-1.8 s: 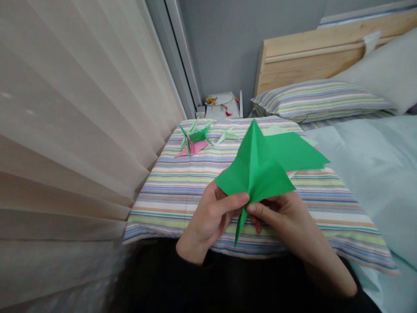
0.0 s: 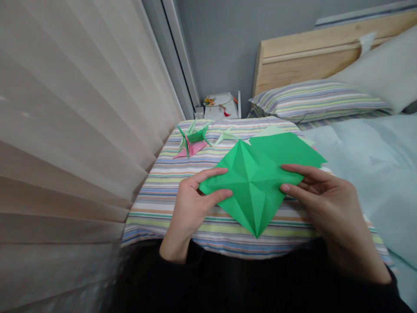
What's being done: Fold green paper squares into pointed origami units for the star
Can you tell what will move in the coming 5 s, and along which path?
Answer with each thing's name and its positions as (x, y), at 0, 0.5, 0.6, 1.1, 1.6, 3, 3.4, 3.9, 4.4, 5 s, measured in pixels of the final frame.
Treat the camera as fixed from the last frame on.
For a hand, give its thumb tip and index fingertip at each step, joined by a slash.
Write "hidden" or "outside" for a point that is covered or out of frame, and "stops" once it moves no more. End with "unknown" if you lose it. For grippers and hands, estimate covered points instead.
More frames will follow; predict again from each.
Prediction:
creased green origami paper: (250, 183) (253, 184) (256, 187) (255, 177) (242, 220) (215, 253) (198, 276) (203, 267) (199, 265) (190, 286)
left hand: (235, 192)/(227, 172) (228, 183)/(225, 177) (226, 182)/(222, 182) (228, 184)/(238, 182) (223, 218)/(233, 232) (200, 231)/(194, 195) (170, 226)/(186, 213) (184, 214)/(197, 202) (186, 210)/(190, 206) (160, 226)/(175, 220)
right hand: (276, 185)/(280, 168) (290, 177)/(294, 179) (300, 177)/(307, 180) (254, 220)/(253, 206) (245, 221)/(232, 225) (203, 215)/(210, 235) (197, 228)/(200, 243) (194, 225)/(211, 251) (182, 230)/(212, 243) (168, 228)/(194, 227)

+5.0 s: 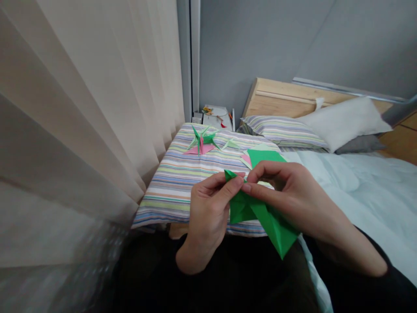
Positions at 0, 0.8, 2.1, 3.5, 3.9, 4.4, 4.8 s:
creased green origami paper: (257, 210) (260, 220) (255, 217) (259, 215) (261, 218) (263, 216) (265, 215)
left hand: (250, 176)/(242, 180) (243, 173)/(233, 179) (235, 169)/(235, 175) (240, 170)/(239, 174) (239, 168)/(238, 177) (244, 176)/(241, 179) (247, 176)/(241, 179)
right hand: (238, 185)/(245, 189) (246, 195)/(250, 202) (241, 185)/(246, 191) stops

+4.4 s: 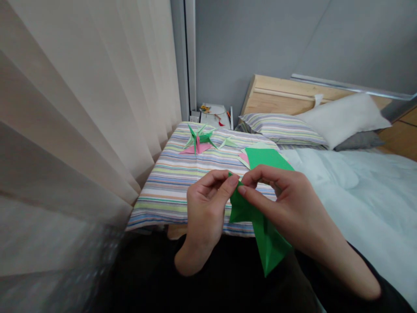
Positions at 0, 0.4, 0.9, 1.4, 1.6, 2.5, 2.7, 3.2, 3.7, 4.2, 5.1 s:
left hand: (239, 177)/(236, 180) (241, 177)/(235, 180) (243, 178)/(242, 181) (239, 175)/(239, 174) (238, 175)/(237, 174) (252, 182)/(251, 186) (249, 180)/(246, 183) (243, 180)/(238, 176) (243, 181)/(239, 175) (249, 186)/(241, 181) (248, 184)/(242, 188)
right hand: (240, 186)/(242, 194) (239, 186)/(240, 195) (243, 188)/(246, 197) (242, 189)/(249, 196) (241, 190)/(249, 196) (243, 191)/(250, 200) (243, 189)/(253, 195) (244, 184)/(246, 190) (246, 186)/(246, 196) (248, 191)/(246, 199) (242, 196)/(248, 208)

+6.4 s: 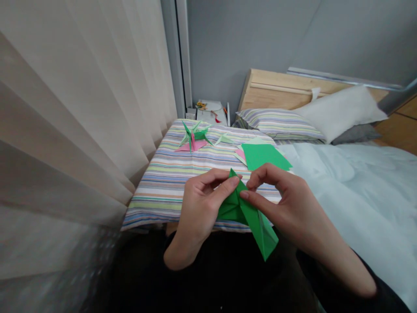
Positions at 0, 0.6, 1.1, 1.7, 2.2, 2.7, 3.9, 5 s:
creased green origami paper: (248, 211) (249, 209) (253, 210) (254, 210) (255, 216) (257, 217) (259, 218) (254, 223)
left hand: (242, 179)/(240, 183) (241, 176)/(242, 177) (243, 179)/(244, 179) (242, 175)/(237, 181) (242, 178)/(237, 185) (237, 172)/(232, 175) (237, 177)/(234, 177) (240, 177)/(231, 179)
right hand: (243, 190)/(249, 193) (240, 186)/(242, 198) (241, 184)/(242, 194) (240, 184)/(242, 193) (237, 186)/(241, 194) (237, 188)/(241, 197) (240, 185)/(242, 192) (236, 192)/(239, 198)

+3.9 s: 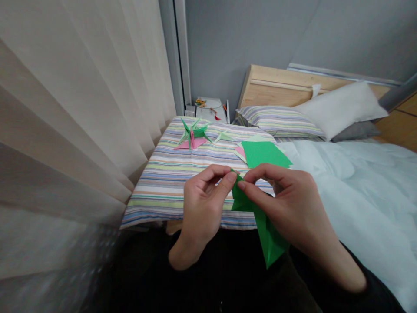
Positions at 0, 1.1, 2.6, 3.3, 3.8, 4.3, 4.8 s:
left hand: (238, 175)/(234, 174) (240, 174)/(231, 177) (244, 175)/(243, 179) (249, 185)/(248, 184) (247, 192)/(241, 184) (248, 190)/(237, 183) (250, 195)/(236, 179)
right hand: (240, 183)/(242, 190) (236, 190)/(239, 195) (239, 191)/(247, 198) (242, 194)/(249, 198) (244, 195)/(246, 199) (243, 195)/(247, 199) (235, 201)/(241, 211)

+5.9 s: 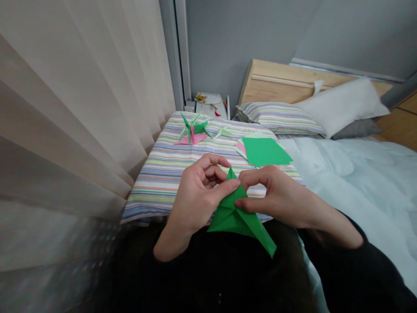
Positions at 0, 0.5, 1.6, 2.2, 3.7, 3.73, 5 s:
creased green origami paper: (241, 217) (244, 221) (239, 220) (243, 223) (254, 191) (254, 192) (237, 212)
left hand: (246, 183)/(230, 168) (244, 174)/(221, 161) (232, 166)/(233, 175) (246, 179)/(240, 185) (251, 188)/(247, 167) (252, 189)/(247, 167) (231, 183)/(240, 179)
right hand: (237, 202)/(238, 208) (239, 206)/(243, 213) (239, 205)/(248, 209) (242, 205)/(252, 210) (258, 176)/(265, 189) (258, 176)/(264, 190) (253, 194)/(254, 196)

